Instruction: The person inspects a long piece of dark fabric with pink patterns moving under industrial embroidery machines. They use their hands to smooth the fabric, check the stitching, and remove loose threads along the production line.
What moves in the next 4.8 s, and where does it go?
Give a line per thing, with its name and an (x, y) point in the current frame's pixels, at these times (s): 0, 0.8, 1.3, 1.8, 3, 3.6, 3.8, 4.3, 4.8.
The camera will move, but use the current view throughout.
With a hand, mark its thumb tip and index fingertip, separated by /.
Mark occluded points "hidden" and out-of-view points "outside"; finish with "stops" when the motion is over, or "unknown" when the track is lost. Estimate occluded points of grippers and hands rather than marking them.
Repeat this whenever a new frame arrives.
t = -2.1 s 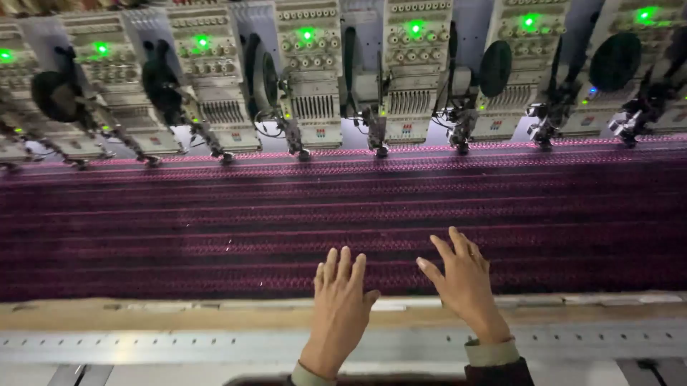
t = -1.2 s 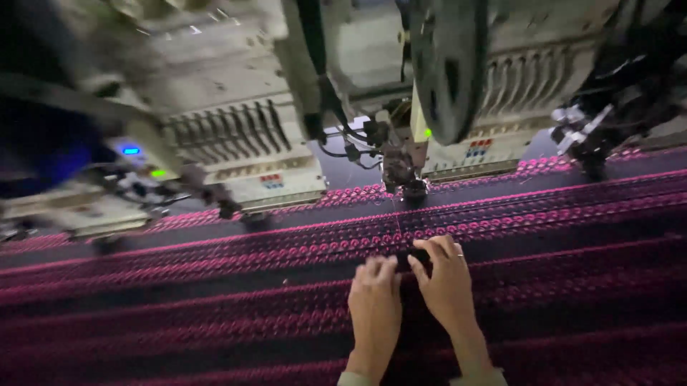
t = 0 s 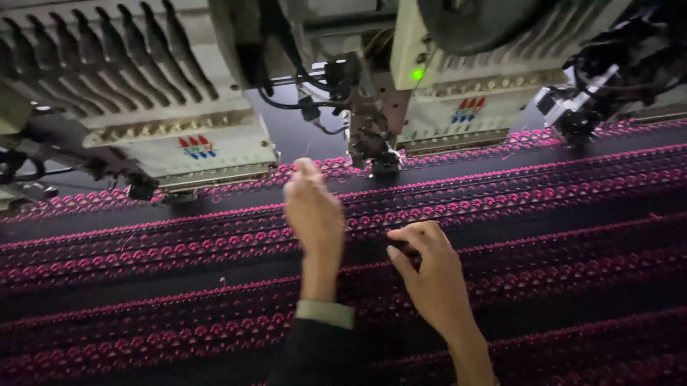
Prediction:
left hand: (310, 180)/(314, 178) (334, 174)/(334, 174) (332, 186)/(339, 194) (343, 184)/(337, 181) (318, 189)/(329, 186) (328, 175)/(329, 182) (328, 175)/(334, 179) (299, 178)/(312, 181) (310, 176)/(320, 175)

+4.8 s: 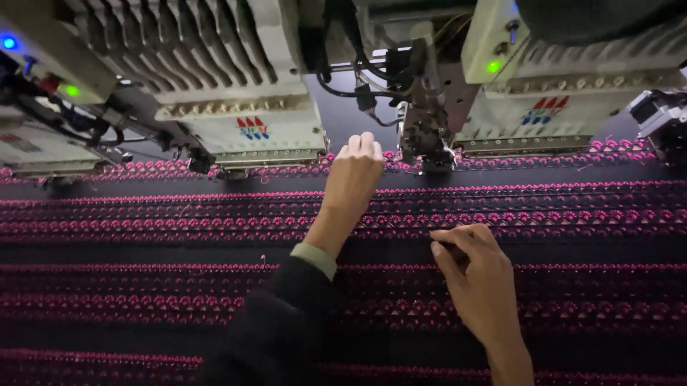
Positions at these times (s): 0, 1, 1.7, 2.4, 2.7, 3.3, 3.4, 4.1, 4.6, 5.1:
left hand: (357, 163)/(368, 163) (374, 177)/(373, 168) (355, 152)/(359, 164) (353, 179)/(360, 153) (373, 186)/(380, 185) (333, 161)/(334, 163) (332, 157)/(338, 153) (323, 188)/(330, 189) (317, 220)/(340, 227) (366, 146)/(373, 158)

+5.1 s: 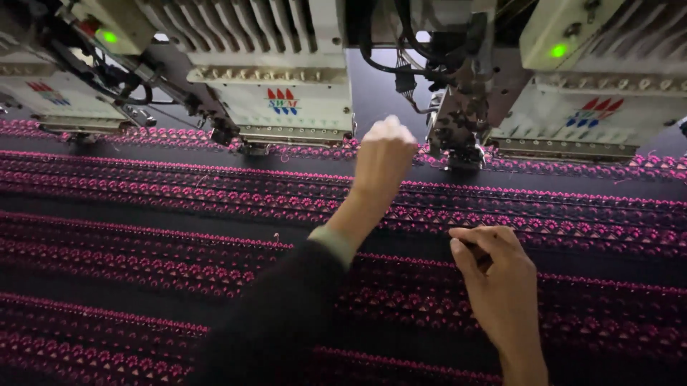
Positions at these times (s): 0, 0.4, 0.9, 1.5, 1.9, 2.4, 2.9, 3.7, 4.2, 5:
tangle of loose pink thread: hidden hidden hidden (369, 123) (363, 129) (350, 135) (360, 131) (384, 199) (404, 256) (404, 256)
left hand: (390, 136)/(395, 149) (381, 90)/(377, 91) (370, 89)/(372, 85) (370, 138)/(387, 115) (349, 153)/(353, 139) (349, 132)/(354, 150) (374, 141)/(360, 137) (383, 125)/(392, 129) (349, 167)/(372, 165) (357, 156)/(362, 164)

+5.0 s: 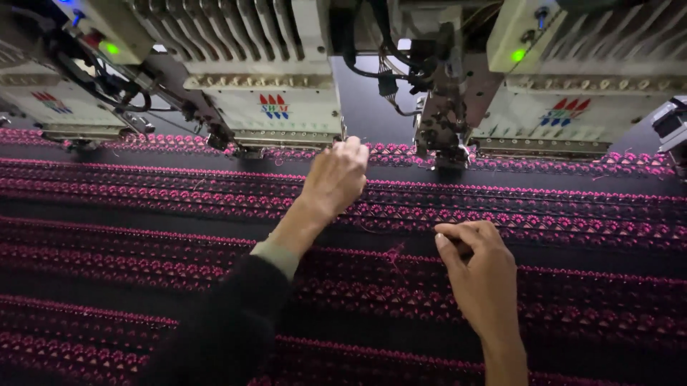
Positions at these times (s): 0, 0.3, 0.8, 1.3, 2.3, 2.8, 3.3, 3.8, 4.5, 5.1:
left hand: (350, 159)/(355, 167) (349, 190)/(356, 178) (349, 187)/(356, 186) (347, 181)/(353, 184) (343, 179)/(352, 181) stops
right hand: (440, 236)/(435, 228) (421, 232)/(419, 218) (370, 151)/(374, 154) (377, 150)/(386, 153) (378, 154)/(389, 156) (378, 159)/(381, 142) (372, 158)/(375, 147) (386, 152)/(383, 152) (380, 139)/(380, 147) (371, 157)/(374, 150)

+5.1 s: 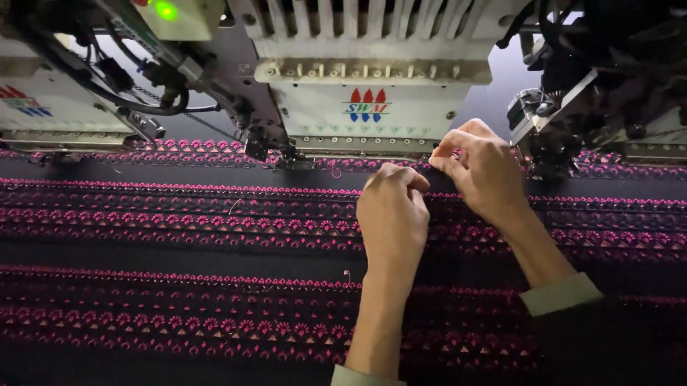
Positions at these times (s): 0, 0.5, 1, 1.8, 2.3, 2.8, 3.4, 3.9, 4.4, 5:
left hand: (408, 192)/(424, 192) (411, 193)/(426, 192) (410, 189)/(425, 192) (408, 191)/(426, 192) (412, 195)/(422, 190) (410, 188)/(425, 190) (439, 203)/(470, 200) (472, 288)/(520, 248) (364, 300)/(364, 272) (303, 285)/(313, 290)
right hand: (434, 163)/(439, 155) (440, 155)/(445, 156) (447, 168)/(445, 149) (436, 156)/(437, 158) (443, 160)/(441, 154) (436, 144)/(448, 148) (504, 244)/(508, 253) (559, 265)/(538, 222) (554, 256)/(532, 238) (548, 248)/(526, 236)

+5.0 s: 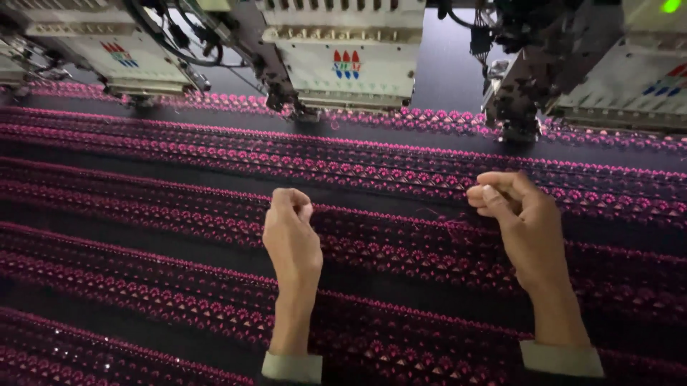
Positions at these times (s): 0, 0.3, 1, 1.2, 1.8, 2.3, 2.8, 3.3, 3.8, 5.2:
tangle of loose pink thread: (452, 226) (452, 226) (452, 226) (452, 226) (452, 226) (434, 219) (392, 219) (430, 268) (430, 287) (392, 242)
left hand: (299, 206)/(305, 209) (302, 212)/(320, 216) (411, 218)/(434, 191) (460, 280)/(473, 240) (451, 226)/(458, 202) (410, 216)/(414, 217) (384, 224)/(381, 224) (427, 289)/(440, 294) (510, 334)/(506, 336) (381, 238)/(380, 241)
right hand: (486, 188)/(476, 181) (484, 188)/(474, 180) (487, 185)/(480, 175) (510, 175)/(505, 165) (531, 167)/(506, 166) (528, 171)/(502, 175) (546, 167)/(513, 175) (680, 168)/(605, 169) (593, 201)/(549, 208) (558, 208)/(536, 206)

